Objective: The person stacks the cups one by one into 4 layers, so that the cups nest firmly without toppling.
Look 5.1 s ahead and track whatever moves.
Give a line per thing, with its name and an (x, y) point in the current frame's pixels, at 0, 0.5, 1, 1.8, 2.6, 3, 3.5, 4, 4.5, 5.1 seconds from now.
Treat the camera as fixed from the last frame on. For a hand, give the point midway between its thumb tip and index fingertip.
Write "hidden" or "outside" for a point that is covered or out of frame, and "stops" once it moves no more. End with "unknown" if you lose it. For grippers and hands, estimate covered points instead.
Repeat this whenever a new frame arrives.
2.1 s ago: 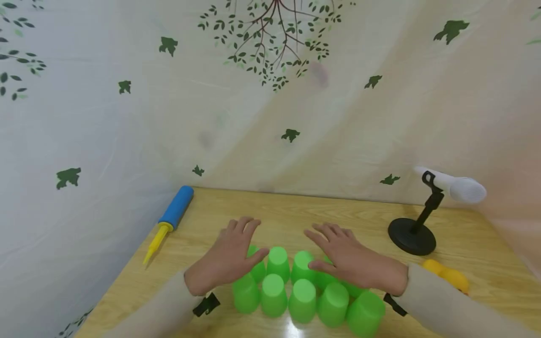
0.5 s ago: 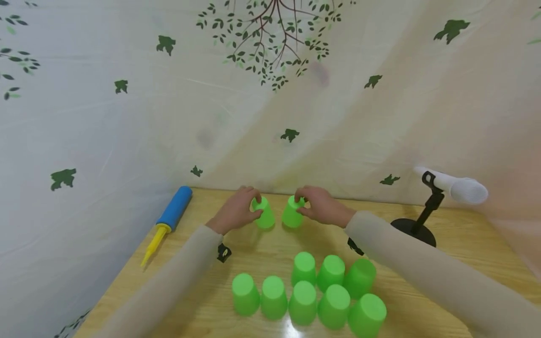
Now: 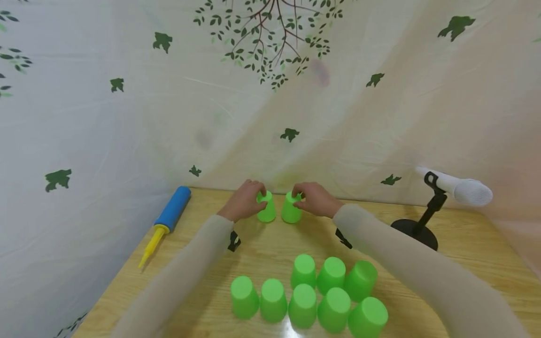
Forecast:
green plastic cup: (303, 269) (303, 269) (303, 269) (303, 269) (305, 275) (305, 275) (303, 274) (303, 242) (309, 221) (309, 214)
green plastic cup: (331, 273) (331, 273) (331, 273) (331, 273) (333, 282) (333, 280) (333, 280) (336, 253) (338, 229) (332, 217)
left hand: (266, 200) (268, 202) (269, 201) (287, 226) (301, 271) (301, 273) (302, 269) (299, 234) (308, 213) (310, 208)
right hand: (294, 202) (288, 204) (292, 202) (319, 210) (335, 276) (336, 278) (335, 276) (339, 246) (340, 223) (334, 210)

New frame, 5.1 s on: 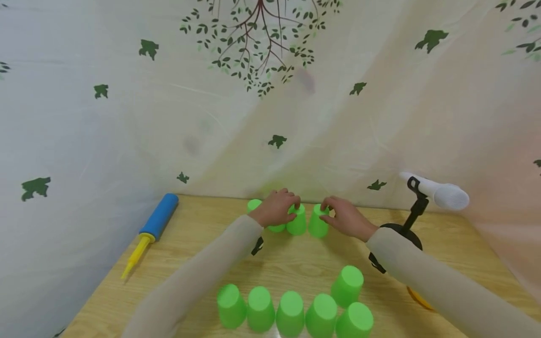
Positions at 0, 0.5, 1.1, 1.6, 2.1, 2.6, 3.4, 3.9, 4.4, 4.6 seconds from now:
green plastic cup: (347, 284) (347, 284) (347, 284) (347, 284) (345, 288) (347, 289) (346, 289) (342, 282) (330, 254) (328, 241)
green plastic cup: (232, 306) (232, 306) (232, 306) (232, 306) (231, 307) (231, 308) (230, 307) (228, 282) (245, 242) (254, 230)
left hand: (298, 213) (298, 212) (278, 223) (251, 265) (229, 301) (231, 306) (228, 305) (225, 279) (244, 239) (252, 224)
right hand: (322, 215) (319, 215) (332, 225) (340, 259) (351, 281) (353, 283) (353, 285) (348, 275) (337, 251) (334, 238)

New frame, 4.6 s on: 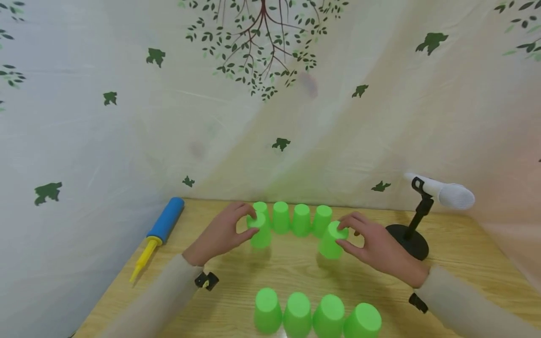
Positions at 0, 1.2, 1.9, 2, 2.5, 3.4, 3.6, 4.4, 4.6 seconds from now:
green plastic cup: (333, 240) (319, 197) (319, 198) (319, 197) (323, 200) stops
green plastic cup: (260, 231) (266, 195) stops
green plastic cup: (268, 311) (268, 311) (268, 311) (268, 311) (268, 311) (269, 312) (269, 312) (267, 293) (268, 274)
green plastic cup: (298, 315) (298, 315) (298, 315) (298, 315) (298, 315) (297, 316) (297, 316) (301, 297) (308, 274)
left hand: (257, 226) (266, 188) (269, 187) (268, 186) (262, 207) (266, 307) (266, 309) (264, 290) (265, 270)
right hand: (339, 238) (319, 193) (319, 192) (320, 192) (328, 218) (302, 318) (302, 318) (309, 299) (317, 276)

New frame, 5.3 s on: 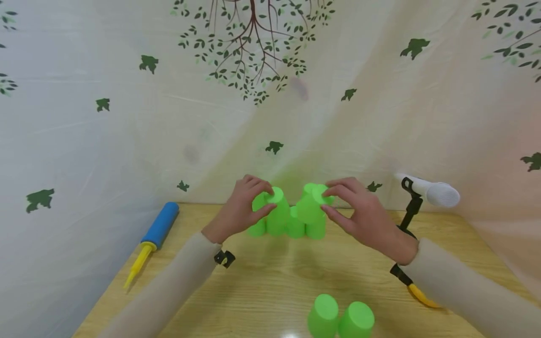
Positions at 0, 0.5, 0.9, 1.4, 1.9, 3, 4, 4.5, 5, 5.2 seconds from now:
green plastic cup: (276, 206) (287, 196) stops
green plastic cup: (312, 205) (315, 176) (307, 173) (301, 172) stops
left hand: (275, 202) (288, 189) (287, 190) (285, 185) (285, 185) (283, 193) (321, 306) (325, 318) stops
right hand: (324, 204) (324, 172) (311, 166) (303, 164) (301, 164) (319, 181) (349, 291) (360, 320) (364, 328) (364, 329)

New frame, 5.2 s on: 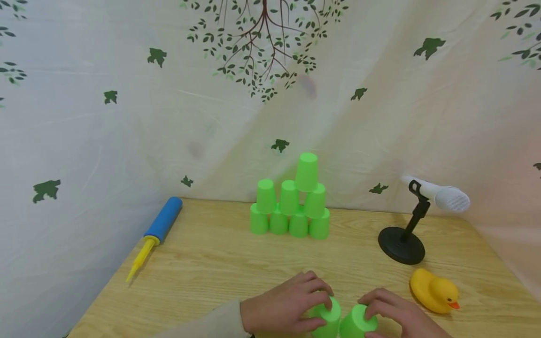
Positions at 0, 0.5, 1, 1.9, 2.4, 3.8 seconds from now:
green plastic cup: (326, 317) (319, 307) (287, 266) (265, 182) (273, 168) (277, 171)
green plastic cup: (358, 322) (355, 321) (339, 292) (325, 184) (314, 145) (293, 139)
left hand: (327, 318) (319, 304) (286, 262) (262, 172) (272, 157) (275, 155)
right hand: (368, 332) (364, 322) (347, 290) (338, 180) (323, 136) (292, 125)

